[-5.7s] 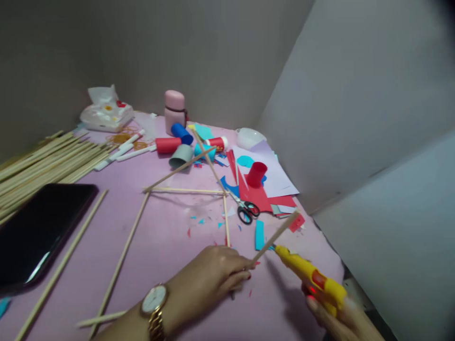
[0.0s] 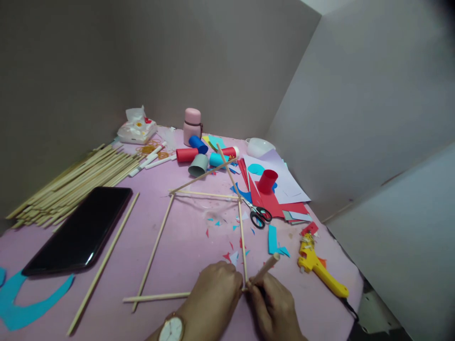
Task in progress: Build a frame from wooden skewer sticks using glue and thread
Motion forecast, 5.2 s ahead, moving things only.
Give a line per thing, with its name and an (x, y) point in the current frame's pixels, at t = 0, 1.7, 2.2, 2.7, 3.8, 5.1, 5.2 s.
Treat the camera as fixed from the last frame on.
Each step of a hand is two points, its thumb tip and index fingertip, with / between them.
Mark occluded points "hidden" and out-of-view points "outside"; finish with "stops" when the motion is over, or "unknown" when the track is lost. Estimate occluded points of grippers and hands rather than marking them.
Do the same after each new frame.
wooden skewer stick: (264, 270) (269, 266) (268, 261) (267, 257) (269, 257) (278, 252) (276, 254)
wooden skewer stick: (107, 258) (107, 258) (116, 238) (110, 260) (150, 232) (163, 244) (158, 252)

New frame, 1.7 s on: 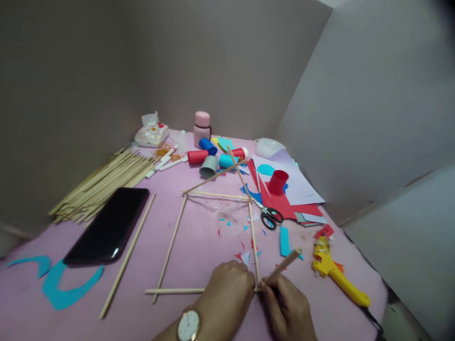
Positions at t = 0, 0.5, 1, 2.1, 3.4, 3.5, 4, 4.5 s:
wooden skewer stick: (282, 266) (280, 262) (279, 257) (281, 257) (290, 253) (289, 255) (275, 255) (268, 256)
wooden skewer stick: (131, 251) (137, 233) (133, 253) (167, 229) (178, 240) (174, 248) (176, 241) (175, 240)
left hand: (251, 284)/(253, 296) (130, 264)/(135, 273) (134, 270)/(138, 275) (159, 276)/(169, 270) (158, 292)/(165, 285) (157, 293)/(164, 290) (159, 294)/(161, 282) (158, 295)/(161, 279)

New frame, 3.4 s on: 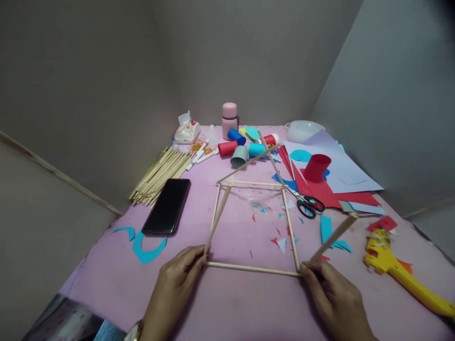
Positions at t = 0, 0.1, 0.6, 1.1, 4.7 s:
wooden skewer stick: (333, 239) (331, 240) (314, 239) (305, 240) (294, 244)
left hand: (206, 258)/(211, 254) (206, 258)/(210, 258) (207, 260)/(207, 251) (206, 260)/(206, 249) (202, 252)/(200, 243)
right hand: (305, 269)/(303, 276) (305, 270)/(302, 275) (304, 264)/(302, 273) (302, 264)/(299, 272) (300, 266)/(297, 270)

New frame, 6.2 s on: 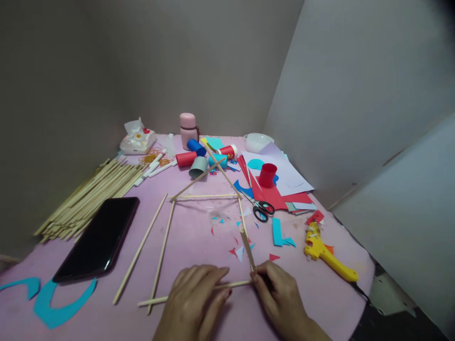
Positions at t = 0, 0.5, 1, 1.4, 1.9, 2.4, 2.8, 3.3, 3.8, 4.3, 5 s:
wooden skewer stick: (248, 252) (239, 251) (227, 254) (241, 249) (266, 219) (258, 210) (243, 190) (240, 183) (246, 195) (242, 193) (227, 187)
frame of wooden skewers: (205, 240) (205, 240) (205, 240) (205, 240) (205, 237) (204, 227) (202, 207) (199, 200) stops
left hand: (227, 296)/(232, 275) (251, 270)/(255, 260) (250, 264)/(254, 252) (253, 268)/(254, 251) (234, 280)/(237, 289) (234, 266)/(239, 272) (231, 242)/(233, 247) (227, 222)/(228, 229) (227, 224)/(230, 231) (237, 204)/(241, 198) (237, 198)/(240, 202)
right hand: (256, 274)/(254, 282) (254, 277)/(251, 280) (278, 264)/(270, 267) (258, 272)/(251, 278) (259, 261)/(261, 274) (255, 249)/(257, 262) (244, 224)/(248, 234) (238, 208)/(241, 216) (239, 214)/(238, 222) (239, 212)/(239, 221) (246, 217)/(245, 222)

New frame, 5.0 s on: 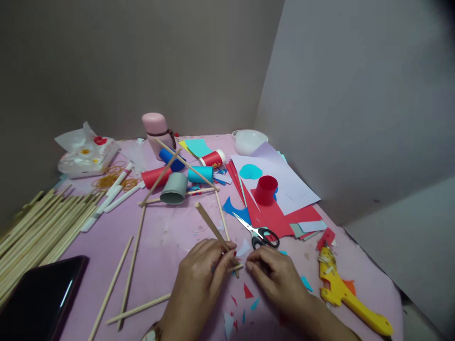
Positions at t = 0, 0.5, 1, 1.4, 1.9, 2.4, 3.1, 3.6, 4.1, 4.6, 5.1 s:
wooden skewer stick: (216, 232) (212, 235) (203, 230) (205, 234) (197, 228) (204, 234) (202, 232) (257, 216) (249, 221) (225, 241) (198, 271)
left hand: (232, 254)/(237, 257) (232, 254)/(238, 259) (229, 256)/(233, 250) (233, 259)/(238, 261) (237, 262)/(240, 265) (236, 263)/(240, 266) (235, 259)/(240, 262) (221, 280)/(225, 283) (227, 289)/(232, 288) (231, 289)/(231, 274) (231, 284)/(239, 276)
right hand: (247, 264)/(246, 271) (241, 275)/(242, 271) (240, 277)/(242, 269) (242, 277)/(242, 269) (253, 258)/(246, 263) (243, 268)/(237, 269) (238, 272)/(233, 260) (241, 260)/(240, 265) (246, 268)/(245, 273) (242, 275)/(242, 282) (259, 262)/(254, 266)

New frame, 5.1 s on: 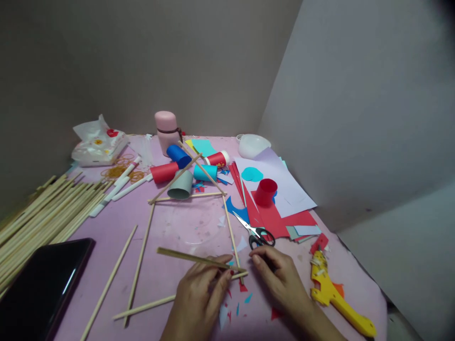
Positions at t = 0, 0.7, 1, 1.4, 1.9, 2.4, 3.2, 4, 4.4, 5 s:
wooden skewer stick: (199, 260) (186, 264) (222, 235) (230, 219) (236, 213) (228, 223) (261, 212) (260, 220) (252, 227) (248, 221)
left hand: (229, 273)/(236, 267) (217, 271)/(213, 253) (225, 288)/(225, 268) (204, 283)/(215, 272) (204, 274)/(212, 266) (203, 280)/(212, 269) (211, 282)/(229, 264) (216, 282)/(232, 267) stops
right hand: (256, 256)/(250, 260) (242, 276)/(238, 263) (242, 267)/(237, 273) (240, 256)/(236, 263) (236, 250)/(233, 255) (234, 254)/(234, 256) (242, 250)/(241, 255) (241, 255)/(238, 264) (240, 256)/(237, 265) (239, 254)/(236, 260)

